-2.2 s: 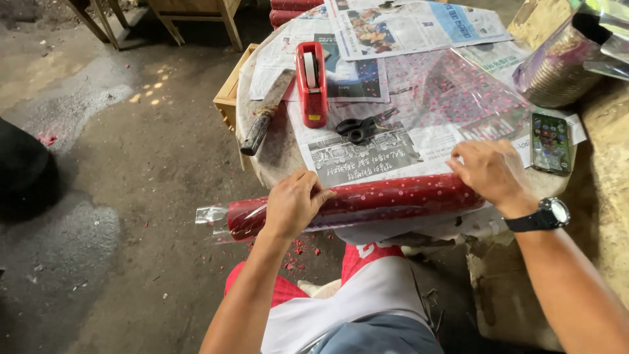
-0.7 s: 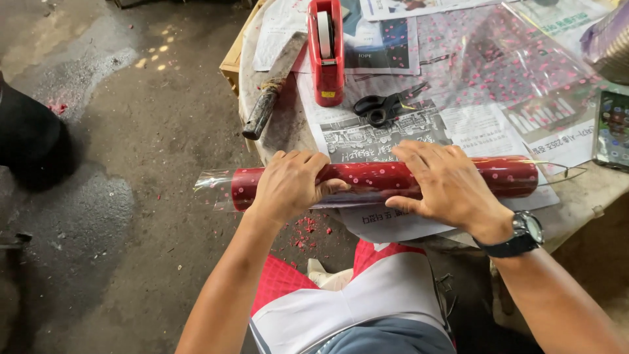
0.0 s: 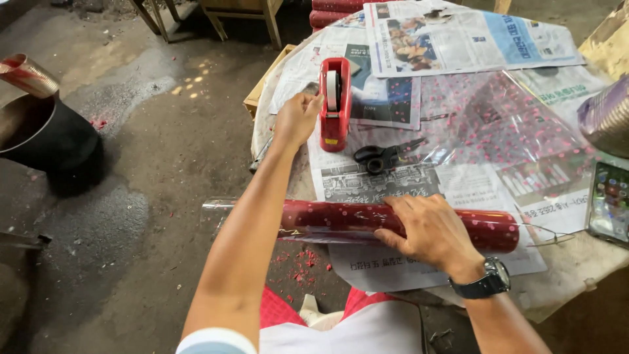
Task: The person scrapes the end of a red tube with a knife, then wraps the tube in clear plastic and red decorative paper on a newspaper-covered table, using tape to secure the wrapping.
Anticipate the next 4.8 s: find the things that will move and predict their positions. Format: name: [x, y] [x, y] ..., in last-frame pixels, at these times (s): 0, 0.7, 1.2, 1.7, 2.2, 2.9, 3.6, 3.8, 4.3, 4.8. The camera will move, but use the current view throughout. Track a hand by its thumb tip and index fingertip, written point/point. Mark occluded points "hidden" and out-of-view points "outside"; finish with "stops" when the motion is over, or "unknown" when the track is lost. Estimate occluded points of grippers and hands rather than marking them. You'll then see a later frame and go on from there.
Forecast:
left hand: [325, 99]/[319, 103] [337, 132]/[331, 137] [307, 182]/[316, 181] [310, 226]/[322, 232] [318, 219]/[318, 217] [329, 224]/[323, 208] [334, 111]/[326, 119] [339, 109]/[322, 114] [342, 133]/[337, 139] [361, 195]/[364, 201]
right hand: [375, 232]/[386, 201] [378, 228]/[388, 203] [376, 225]/[384, 202] [374, 220]/[384, 201] [375, 220]/[385, 201] [376, 221]/[386, 204] [378, 216]/[387, 202] [380, 218]/[389, 203] [383, 214]/[390, 204] [383, 208]/[385, 196]

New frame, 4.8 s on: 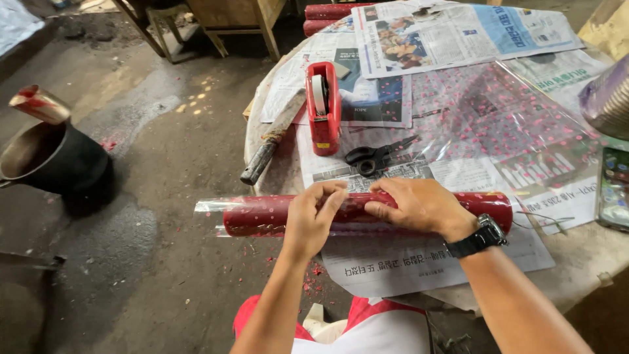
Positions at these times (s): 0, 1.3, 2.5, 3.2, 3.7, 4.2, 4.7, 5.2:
red tube in clear dotted plastic wrap: [366, 214] [371, 229] [363, 239] [348, 241] [351, 239] [357, 240] [361, 239] [362, 238]
left hand: [341, 193]/[346, 198] [367, 210]/[366, 211] [282, 263]/[279, 217] [289, 256]/[289, 246] [281, 242]/[279, 248] [296, 136]/[294, 138] [315, 111]/[319, 122] [303, 148]/[306, 151]
right hand: [367, 205]/[372, 194] [406, 227]/[399, 207] [388, 251]/[387, 219] [348, 254]/[345, 235] [349, 250]/[346, 226] [352, 253]/[346, 226] [352, 249]/[350, 224] [350, 248]/[349, 221]

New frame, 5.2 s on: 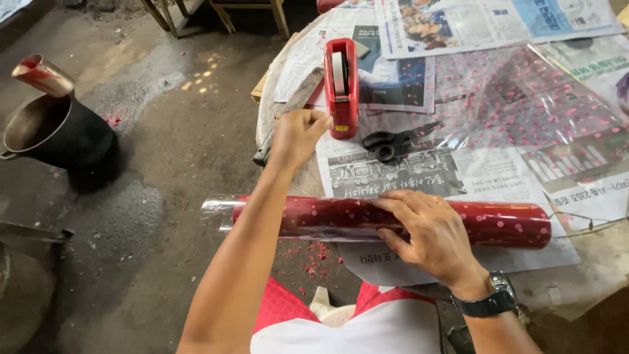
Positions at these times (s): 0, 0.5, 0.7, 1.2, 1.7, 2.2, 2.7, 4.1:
red tube in clear dotted plastic wrap: [389, 220] [387, 220] [386, 220] [382, 222] [379, 220] [380, 214] [392, 210] [391, 208]
left hand: [327, 124]/[329, 128] [316, 207]/[328, 209] [323, 204]/[325, 204] [343, 224]/[327, 200] [247, 195]/[239, 178] [193, 213]/[191, 197] [271, 218]/[258, 194] [311, 117]/[313, 119]
right hand: [376, 230]/[376, 202] [378, 228]/[370, 207] [379, 228]/[371, 204] [375, 230]/[373, 202] [370, 245]/[372, 197] [382, 242]/[363, 191] [341, 233]/[343, 177] [318, 236]/[308, 181]

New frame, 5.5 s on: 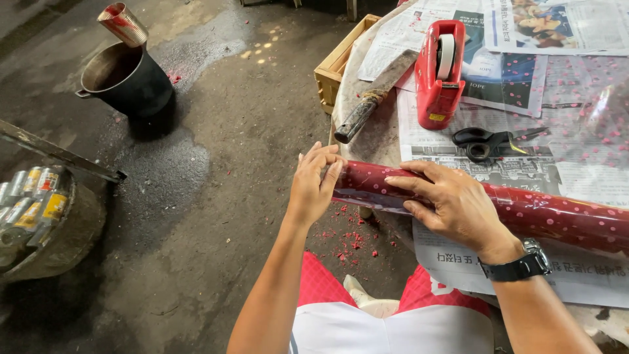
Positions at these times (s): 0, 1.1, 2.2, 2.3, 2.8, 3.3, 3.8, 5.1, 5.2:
red tube in clear dotted plastic wrap: [484, 208] [488, 209] [508, 214] [501, 213] [437, 190] [437, 190] [441, 191] [452, 198] [451, 197]
left hand: [339, 163]/[345, 165] [344, 157]/[337, 138] [393, 220]/[402, 163] [397, 221]/[403, 164] [332, 197]/[339, 147] [442, 130]/[433, 102] [450, 80]/[427, 84] outside/[625, 239] [623, 224]/[621, 230]
right hand: [406, 203]/[391, 182] [406, 207]/[391, 185] [595, 275]/outside [621, 274]/outside [543, 238]/[569, 189] [593, 218]/[598, 197] [586, 220]/[596, 202] [606, 218]/[601, 216] [610, 219]/[603, 218]

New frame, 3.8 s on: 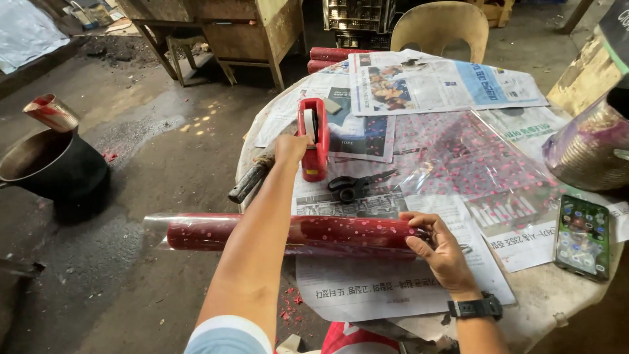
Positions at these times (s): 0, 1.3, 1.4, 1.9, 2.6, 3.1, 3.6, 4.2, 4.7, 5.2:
red tube in clear dotted plastic wrap: [303, 234] [299, 239] [299, 238] [297, 238] [294, 238] [296, 240] [293, 241] [292, 241] [290, 240] [292, 245]
left hand: [317, 142]/[304, 146] [408, 242]/[417, 251] [406, 240]/[415, 245] [400, 239]/[409, 238] [411, 239]/[404, 235] [407, 234]/[401, 237] [405, 229]/[402, 231] [397, 226]/[396, 218] [407, 280]/[399, 227] [231, 305]/[249, 308]
right hand: [407, 240]/[411, 225] [417, 236]/[416, 236] [419, 237]/[418, 237] [416, 246]/[414, 234] [406, 243]/[416, 231] [419, 234]/[418, 230] [422, 235]/[422, 240] [419, 237]/[423, 236] [420, 238]/[416, 222] [406, 262]/[401, 238]

